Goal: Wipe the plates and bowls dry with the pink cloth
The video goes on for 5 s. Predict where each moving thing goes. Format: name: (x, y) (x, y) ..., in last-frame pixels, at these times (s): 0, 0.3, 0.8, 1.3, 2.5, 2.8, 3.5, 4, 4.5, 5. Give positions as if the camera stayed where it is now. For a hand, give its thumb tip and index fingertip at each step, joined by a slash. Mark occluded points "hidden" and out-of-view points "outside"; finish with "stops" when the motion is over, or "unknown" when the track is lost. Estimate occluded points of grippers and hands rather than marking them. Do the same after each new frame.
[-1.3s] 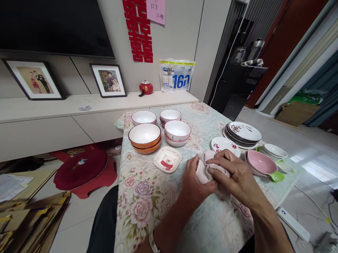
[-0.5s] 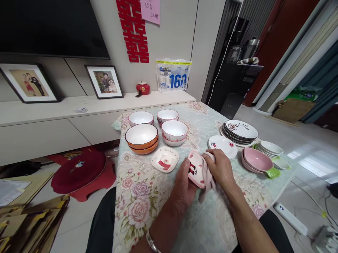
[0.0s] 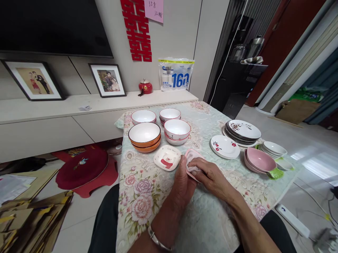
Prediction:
small square pink-rimmed cat dish: (193, 164) (196, 166) (207, 162) (203, 164) (202, 167) (208, 164) (203, 168) (195, 168) (200, 168) (205, 168)
pink cloth: (193, 167) (196, 160) (217, 181) (215, 155) (203, 152) (217, 165) (211, 171) (196, 155) (205, 165) (215, 176)
left hand: (185, 154)/(198, 155) (190, 156)/(195, 149) (191, 156)/(200, 157) (203, 164)/(202, 162) (210, 173)/(206, 171) (208, 176)/(206, 174) (209, 175)/(206, 171) (205, 170)/(202, 170) (202, 167)/(203, 163) (210, 173)/(205, 174)
right hand: (194, 170)/(187, 170) (201, 166)/(195, 168) (211, 156)/(207, 158) (213, 151)/(211, 150) (204, 160)/(201, 161) (215, 149)/(210, 147) (210, 154)/(201, 150) (200, 161)/(193, 151) (192, 170)/(184, 158) (211, 152)/(204, 155)

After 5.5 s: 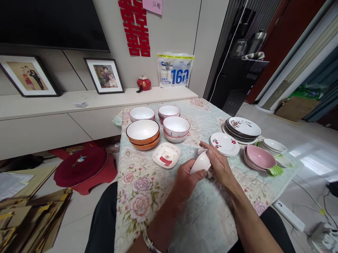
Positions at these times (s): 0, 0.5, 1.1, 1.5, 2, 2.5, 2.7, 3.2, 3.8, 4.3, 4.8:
small square pink-rimmed cat dish: (201, 164) (198, 165) (195, 164) (192, 166) (202, 165) (204, 166) (198, 168) (203, 165) (197, 162) (192, 164) (196, 167)
pink cloth: (208, 169) (205, 164) (200, 157) (193, 158) (211, 168) (212, 173) (201, 157) (212, 173) (205, 167) (198, 160) (201, 158)
left hand: (208, 171)/(205, 170) (207, 171)/(201, 167) (206, 167)/(200, 162) (205, 168)/(200, 163) (206, 169)/(203, 167) (209, 175)/(207, 171) (208, 173)/(204, 171) (206, 171)/(204, 168) (202, 166)/(201, 165) (202, 165)/(202, 163) (206, 169)/(209, 168)
right hand: (208, 150)/(200, 143) (203, 155)/(196, 143) (206, 154)/(201, 151) (199, 158)/(195, 160) (207, 150)/(202, 149) (209, 152)/(201, 149) (204, 157)/(195, 151) (209, 153)/(202, 148) (206, 158)/(198, 145) (201, 162)/(195, 147) (205, 162)/(196, 149)

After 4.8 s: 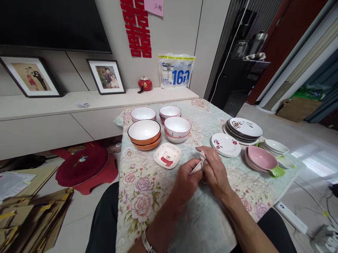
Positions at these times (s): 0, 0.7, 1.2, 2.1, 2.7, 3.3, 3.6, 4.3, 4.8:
small square pink-rimmed cat dish: (197, 167) (203, 167) (204, 166) (194, 164) (193, 160) (199, 160) (196, 164) (204, 166) (200, 166)
pink cloth: (202, 159) (211, 173) (213, 173) (200, 156) (200, 158) (208, 173) (202, 162) (213, 176) (209, 178)
left hand: (207, 169)/(210, 168) (207, 169)/(207, 163) (205, 169)/(206, 164) (200, 164)/(199, 160) (197, 162)/(197, 156) (200, 164)/(199, 158) (203, 166)/(201, 162) (202, 163)/(201, 166) (202, 166)/(205, 160)
right hand: (206, 162)/(197, 150) (211, 158)/(202, 153) (213, 155)/(204, 149) (202, 161)/(195, 158) (202, 161)/(196, 159) (211, 154)/(206, 153) (204, 163)/(197, 161) (212, 153)/(211, 152) (209, 158)/(204, 156)

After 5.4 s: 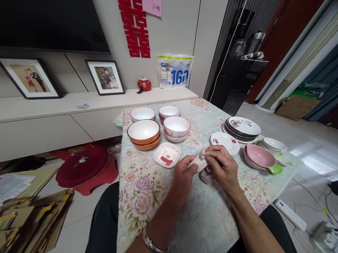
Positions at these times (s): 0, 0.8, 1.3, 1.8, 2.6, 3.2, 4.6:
pink cloth: (207, 175) (206, 173) (214, 175) (204, 177) (212, 178) (209, 181) (213, 180)
left hand: (200, 164)/(201, 162) (197, 162)/(197, 158) (200, 165)/(200, 163) (202, 162)/(203, 166) (203, 164)/(203, 167) (201, 164)/(203, 165) (195, 157)/(193, 167)
right hand: (208, 156)/(203, 154) (208, 153)/(206, 153) (211, 151)/(208, 150) (203, 158)/(199, 158) (216, 150)/(213, 152) (208, 156)/(206, 156) (211, 153)/(207, 152)

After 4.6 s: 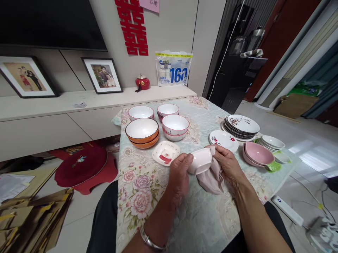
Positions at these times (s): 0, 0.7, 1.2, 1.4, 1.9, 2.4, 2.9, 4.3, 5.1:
small square pink-rimmed cat dish: (200, 160) (200, 160) (199, 155) (197, 155) (197, 166) (195, 171) hidden hidden (195, 170)
pink cloth: (212, 178) (210, 178) (212, 177) (214, 180) (215, 169) (199, 167) (207, 189) (205, 173) (204, 167)
left hand: (193, 155)/(191, 165) (196, 158)/(196, 161) (188, 152)/(187, 150) (185, 149)/(191, 147) (185, 149)/(202, 154) (192, 152)/(201, 155) unknown
right hand: (210, 151)/(206, 150) (209, 150)/(204, 147) (212, 151)/(210, 151) (210, 155)/(207, 153) (215, 156)/(214, 152) (201, 162)/(197, 162) (196, 172)/(194, 174) (208, 157)/(198, 148) (204, 155)/(196, 151)

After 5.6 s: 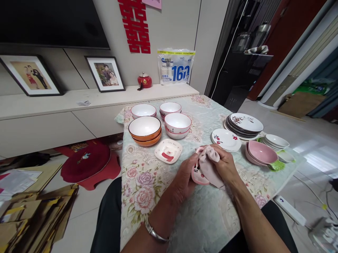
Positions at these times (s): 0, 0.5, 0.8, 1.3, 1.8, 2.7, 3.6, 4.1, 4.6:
small square pink-rimmed cat dish: (200, 171) (198, 163) (196, 159) (194, 160) (202, 173) hidden (199, 165) (199, 167) (197, 160)
pink cloth: (211, 166) (205, 162) (195, 165) (210, 176) (203, 158) (211, 171) (209, 169) (201, 159) (198, 169)
left hand: (194, 155)/(197, 151) (193, 150)/(203, 151) (193, 150)/(202, 150) (190, 149)/(195, 152) (200, 154)/(210, 160) unknown
right hand: (207, 151)/(200, 152) (209, 155)/(203, 152) (198, 163)/(190, 159) (207, 166)/(201, 167) (209, 157)/(202, 156) (209, 153)/(202, 146) (210, 153)/(207, 146) (204, 154)/(201, 154) (198, 166)/(194, 170)

